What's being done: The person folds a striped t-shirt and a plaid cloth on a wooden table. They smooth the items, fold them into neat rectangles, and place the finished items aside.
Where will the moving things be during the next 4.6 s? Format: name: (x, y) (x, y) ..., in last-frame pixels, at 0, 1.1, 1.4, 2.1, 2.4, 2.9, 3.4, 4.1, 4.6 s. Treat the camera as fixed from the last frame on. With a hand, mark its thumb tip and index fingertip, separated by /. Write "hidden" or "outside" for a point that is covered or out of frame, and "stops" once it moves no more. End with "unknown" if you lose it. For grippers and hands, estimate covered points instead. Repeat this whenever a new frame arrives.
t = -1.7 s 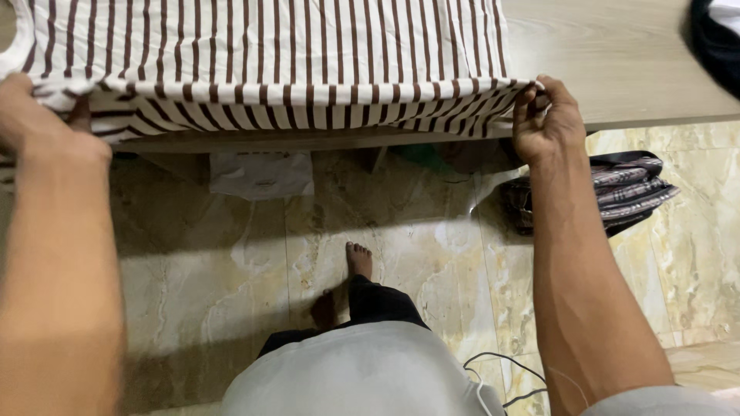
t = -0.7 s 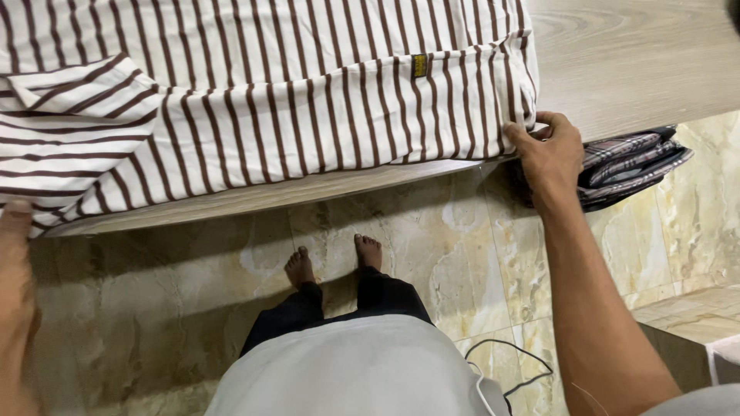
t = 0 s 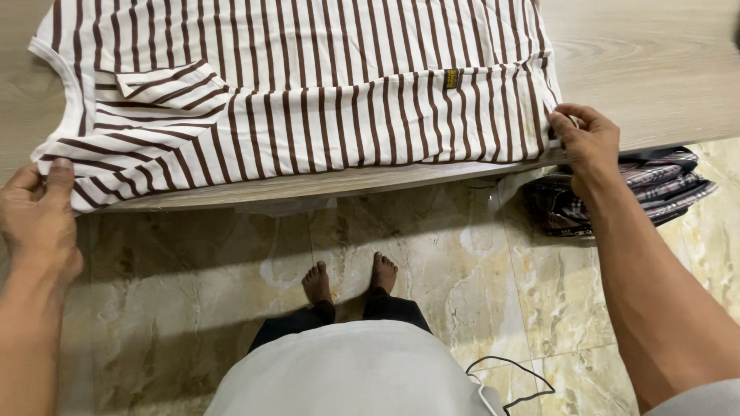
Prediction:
left hand: (65, 167)/(68, 165) (68, 160)/(64, 166) (71, 173)/(79, 203) (282, 157)/(274, 121) (233, 161)/(211, 121) (133, 154)/(90, 130) (96, 118)/(89, 120) (105, 84)/(105, 95) (104, 76)/(104, 70)
right hand: (553, 116)/(562, 105) (521, 110)/(534, 92) (448, 150)/(460, 105) (404, 135)/(418, 97) (449, 130)/(461, 90) (501, 110)/(526, 80) (440, 93)/(460, 61) (204, 65)/(223, 62) (200, 72)/(204, 71)

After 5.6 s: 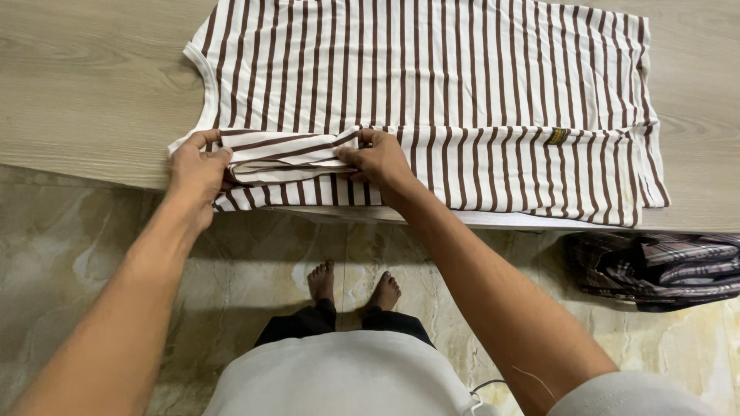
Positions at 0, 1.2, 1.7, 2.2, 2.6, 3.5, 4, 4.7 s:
white t-shirt with brown stripes: (428, 102) (417, 99) (417, 99) (417, 99) (403, 107) (416, 122) (408, 132) (419, 133)
left hand: (230, 150)/(227, 136) (326, 171)/(314, 134) (331, 167)/(309, 132) (307, 47)/(305, 46) outside (319, 38)/(315, 12) (276, 102)/(254, 107) (272, 96)/(256, 75)
right hand: (334, 146)/(338, 148) (480, 167)/(502, 131) (584, 172)/(615, 150) (605, 87)/(610, 74) (611, 60)/(613, 24) (638, 80)/(632, 68) (640, 101)/(627, 87) (353, 78)/(370, 54)

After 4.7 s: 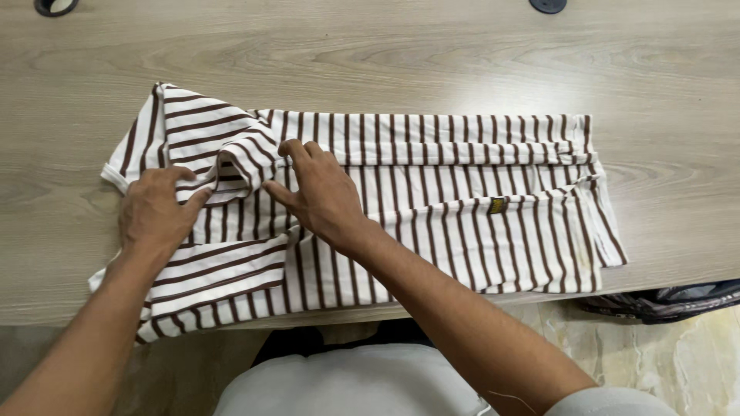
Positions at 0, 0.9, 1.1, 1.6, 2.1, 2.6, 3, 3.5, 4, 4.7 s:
white t-shirt with brown stripes: (364, 208) (346, 217) (347, 215) (339, 223) (337, 223) (337, 224) (324, 223) (344, 211) (355, 216) (347, 216)
left hand: (206, 197)/(187, 179) (129, 133)/(142, 141) (139, 107)/(160, 123) (137, 113)/(164, 120) (162, 152)/(130, 134) (154, 171)/(127, 138) (279, 187)/(284, 172) (325, 181)/(327, 164) (291, 203)/(302, 184) (276, 168)/(278, 152)
right hand: (274, 183)/(290, 154) (270, 168)/(286, 173) (263, 152)/(271, 162) (268, 174)/(267, 174) (268, 204)/(269, 208) (278, 217)/(279, 220) (426, 182)/(428, 179) (545, 162)/(544, 142) (569, 179)/(560, 167) (531, 143)/(524, 128)

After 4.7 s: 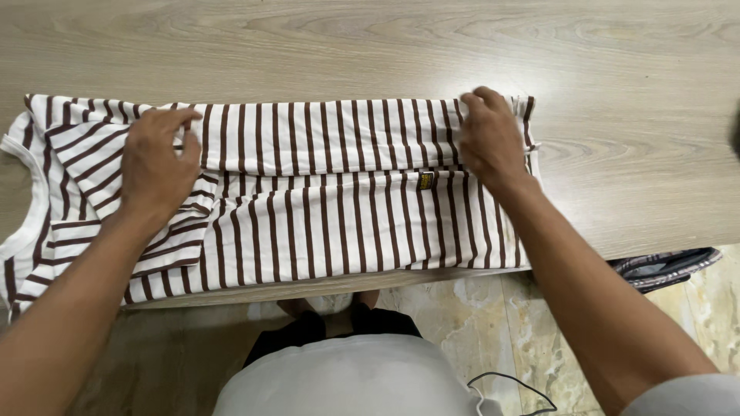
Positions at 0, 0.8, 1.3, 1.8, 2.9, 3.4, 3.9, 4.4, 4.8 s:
white t-shirt with brown stripes: (277, 191) (277, 191) (280, 191) (251, 204) (298, 192) (293, 193) stops
left hand: (193, 139)/(197, 121) (80, 154)/(57, 142) (146, 241)/(114, 230) (87, 249)/(83, 243) (89, 210)/(91, 204) (29, 114)/(50, 135) (50, 135)/(57, 120) (42, 139)/(31, 118) (76, 147)/(60, 105)
right hand: (467, 117)/(462, 101) (487, 106)/(521, 88) (196, 214)/(211, 186) (195, 208)/(192, 199) (201, 221)/(215, 244) (217, 168)/(239, 190) (258, 194)/(261, 198) (275, 191)/(281, 191) (231, 195)/(253, 155)

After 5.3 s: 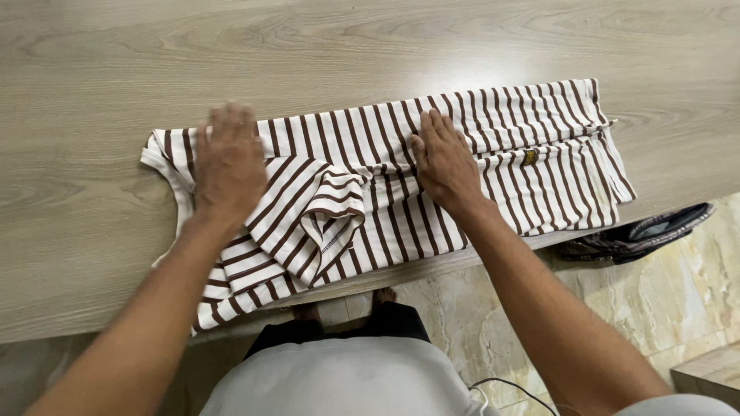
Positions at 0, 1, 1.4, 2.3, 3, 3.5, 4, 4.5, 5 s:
white t-shirt with brown stripes: (387, 183) (387, 183) (387, 183) (403, 178) (411, 179) (404, 182) (388, 184) (388, 184) (393, 180)
left hand: (258, 138)/(243, 105) (389, 170)/(373, 141) (291, 232)/(277, 219) (296, 276)/(288, 247) (267, 235)/(249, 218) (235, 154)/(224, 166) (304, 180)/(288, 142) (336, 158)/(327, 129) (522, 175)/(525, 148)
right hand: (414, 135)/(426, 112) (516, 103)/(522, 77) (444, 151)/(440, 135) (379, 206)/(365, 195) (352, 181)/(347, 172) (340, 144)/(340, 132) (324, 181)/(321, 142) (537, 129)/(573, 115) (576, 122)/(578, 138)

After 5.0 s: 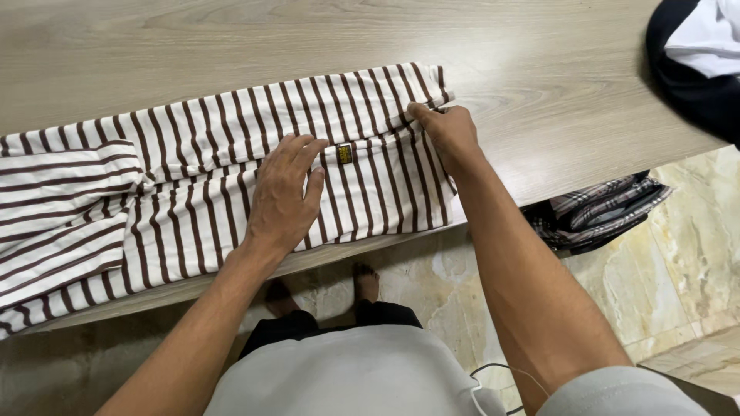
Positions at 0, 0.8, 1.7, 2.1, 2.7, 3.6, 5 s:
white t-shirt with brown stripes: (202, 185) (194, 189) (178, 191) (187, 187) (194, 197) (158, 195) (67, 217)
left hand: (316, 175)/(318, 144) (300, 150)/(295, 120) (331, 194)/(327, 170) (369, 231)/(354, 194) (379, 260)/(365, 213) (298, 199)/(302, 191) outside
right hand: (411, 109)/(432, 126) (339, 118)/(349, 111) (362, 169)/(380, 140) (372, 146)/(373, 143) (374, 158)/(374, 157) (331, 87)/(320, 77) outside

